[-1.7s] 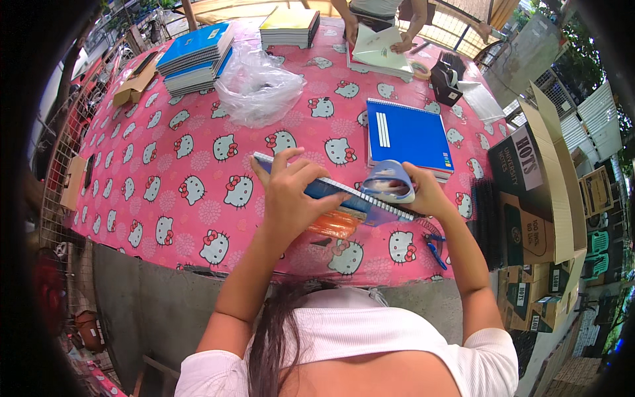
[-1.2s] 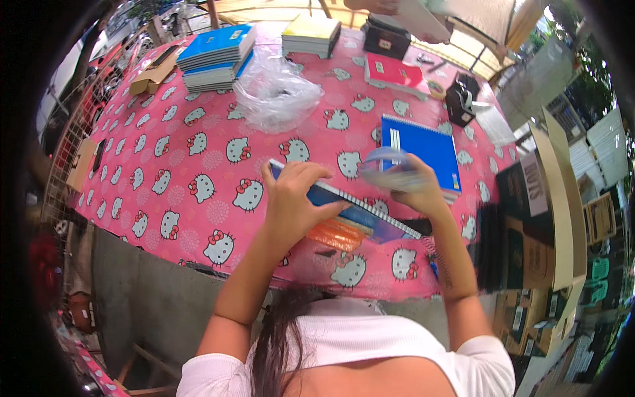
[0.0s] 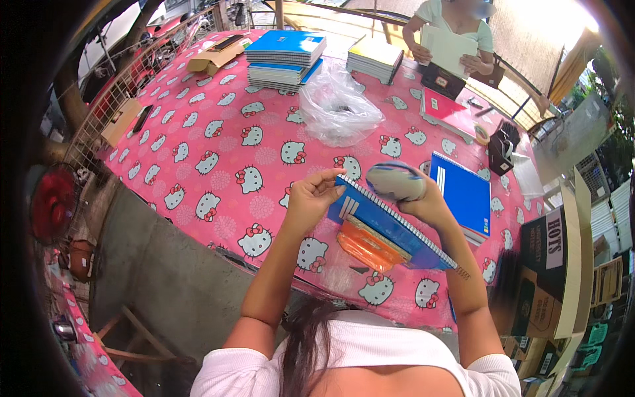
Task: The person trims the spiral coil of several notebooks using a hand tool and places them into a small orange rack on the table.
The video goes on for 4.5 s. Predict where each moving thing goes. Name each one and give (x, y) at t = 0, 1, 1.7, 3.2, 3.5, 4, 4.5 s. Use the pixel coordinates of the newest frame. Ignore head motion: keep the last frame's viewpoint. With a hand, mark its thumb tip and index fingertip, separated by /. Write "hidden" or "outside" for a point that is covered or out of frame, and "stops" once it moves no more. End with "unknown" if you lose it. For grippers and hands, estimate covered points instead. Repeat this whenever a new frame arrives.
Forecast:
light blue spiral notebook: (389, 226) (457, 245) (315, 154) (328, 206) stops
dark blue spiral notebook: (461, 196) (461, 196) (461, 196) (461, 196) (461, 196) (446, 208) (394, 260)
blue camouflage slipper: (396, 182) (437, 240) stops
blue-handled cutting pliers: (452, 310) (449, 281) (428, 302) (432, 304) stops
left hand: (340, 188)/(342, 170) (437, 226)/(432, 219) (237, 154)/(242, 154) (389, 243)/(400, 227) (386, 244)/(400, 229) (419, 179)/(422, 182) (354, 251)/(356, 220)
right hand: (399, 204)/(400, 176) (432, 284)/(462, 256) (419, 303)/(433, 290) (434, 205)/(427, 195) (433, 206)/(425, 195) (420, 242)/(418, 212) (436, 290)/(451, 273)

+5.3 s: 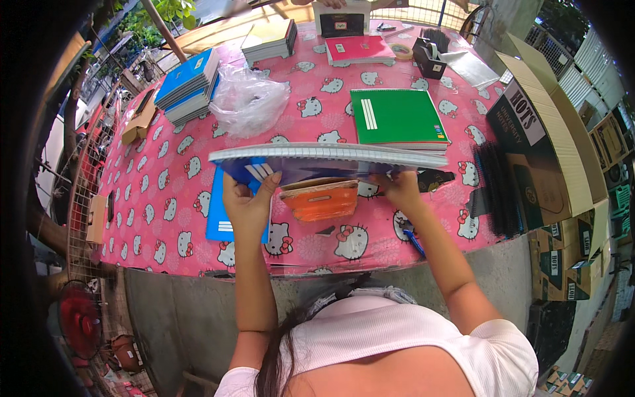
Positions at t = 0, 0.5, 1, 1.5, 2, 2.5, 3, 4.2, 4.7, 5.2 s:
dark blue spiral notebook: (325, 164) (321, 183) (317, 177) (318, 181) (316, 181) (313, 182) (310, 185) (306, 187) (354, 194) (359, 191)
blue camouflage slipper: (382, 166) (382, 166) (382, 166) (382, 166) (382, 166) (382, 166) (382, 166) (376, 167) (442, 154) (452, 155)
black spiral coil: hidden hidden hidden (408, 177) (399, 182) (395, 186) (415, 205) (380, 200) (417, 194) (422, 191)
left hand: (277, 179)/(251, 162) (348, 185)/(352, 153) (360, 177)/(359, 167) (369, 182)/(362, 172) (369, 183)/(362, 173) (365, 189)/(362, 178) (367, 197)/(359, 182) (335, 187)/(321, 174) (366, 191)/(356, 178) (351, 186)/(339, 170)
right hand: (372, 182)/(374, 169) (417, 176)/(420, 175) (433, 173)/(433, 157) (412, 185)/(412, 169) (399, 189)/(402, 180) (385, 189)/(392, 169) (405, 173)/(409, 162) (382, 173)/(378, 152) (412, 177)/(410, 167) (403, 175)/(399, 158)

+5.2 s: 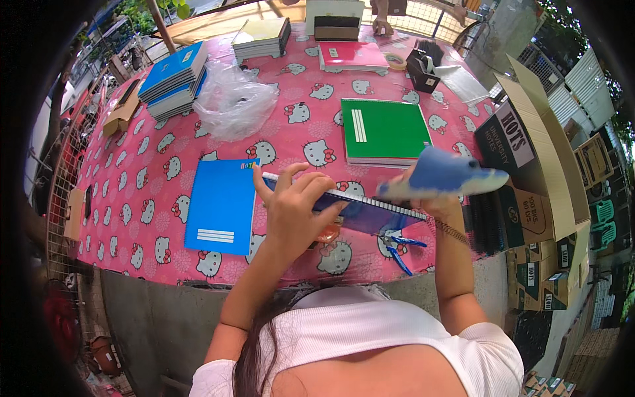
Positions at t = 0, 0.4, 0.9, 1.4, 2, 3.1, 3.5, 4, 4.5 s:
dark blue spiral notebook: (348, 208) (340, 209) (335, 208) (328, 205) (323, 222) (274, 220) (274, 219) (161, 229) (219, 222)
blue camouflage slipper: (444, 176) (382, 158) (383, 153) (331, 153) hidden (367, 191) stops
blue-handled cutting pliers: (398, 248) (398, 248) (398, 248) (398, 248) (398, 248) (347, 266) (346, 276) (403, 245) (403, 245)
black spiral coil: (415, 213) (398, 215) (369, 201) (350, 199) (337, 194) (327, 214) (328, 213) (166, 235) (251, 228)
left hand: (341, 204)/(330, 186) (325, 208)/(316, 188) (309, 194)/(292, 175) (288, 186)/(273, 162) (287, 183)/(284, 171) (314, 251)/(310, 245) (310, 253)/(313, 247) (79, 196)/(76, 188) (261, 206)/(240, 179)
right hand: (394, 193)/(390, 174) (377, 193)/(367, 168) (353, 181)/(348, 162) (343, 173)/(328, 153) (405, 232)/(416, 210) (343, 281)/(346, 250) (347, 272)/(341, 258) (387, 201)/(386, 184) (357, 160)/(354, 154)

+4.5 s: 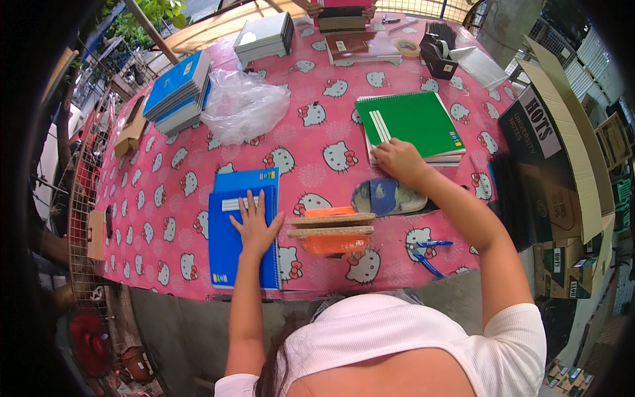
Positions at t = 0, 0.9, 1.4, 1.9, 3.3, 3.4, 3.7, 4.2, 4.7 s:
dark blue spiral notebook: (242, 237) (242, 222) stops
green spiral notebook: (411, 124) (360, 160) (341, 197) (344, 198) (334, 225) (333, 224) (333, 224) (328, 230) hidden
black spiral coil: (276, 238) (278, 222) stops
black spiral coil: hidden hidden hidden hidden (434, 225) (434, 225) (431, 225) (417, 231) hidden
left hand: (283, 215)/(259, 189) (341, 156)/(337, 141) (274, 211)/(262, 190) (276, 209)/(254, 181) (394, 230)/(395, 217) (394, 230)/(395, 217) (395, 229)/(395, 215) (385, 234)/(387, 220) (381, 217)/(378, 206)
right hand: (379, 161)/(376, 155) (379, 212)/(377, 180) (398, 217)/(398, 207) (388, 221)/(389, 209) (435, 230)/(432, 216) (434, 231)/(430, 218) (436, 227)/(429, 214) (415, 234)/(419, 222) (378, 215)/(384, 203)

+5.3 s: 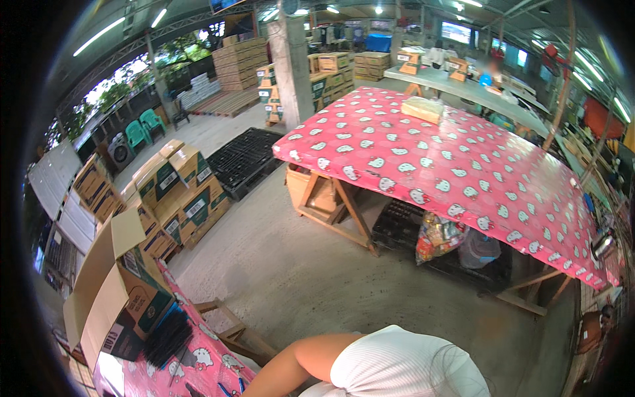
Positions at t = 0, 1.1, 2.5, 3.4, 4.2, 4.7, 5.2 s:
blue-handled cutting pliers: (233, 389) (233, 389) (233, 389) (233, 389) (233, 389) (233, 389) outside

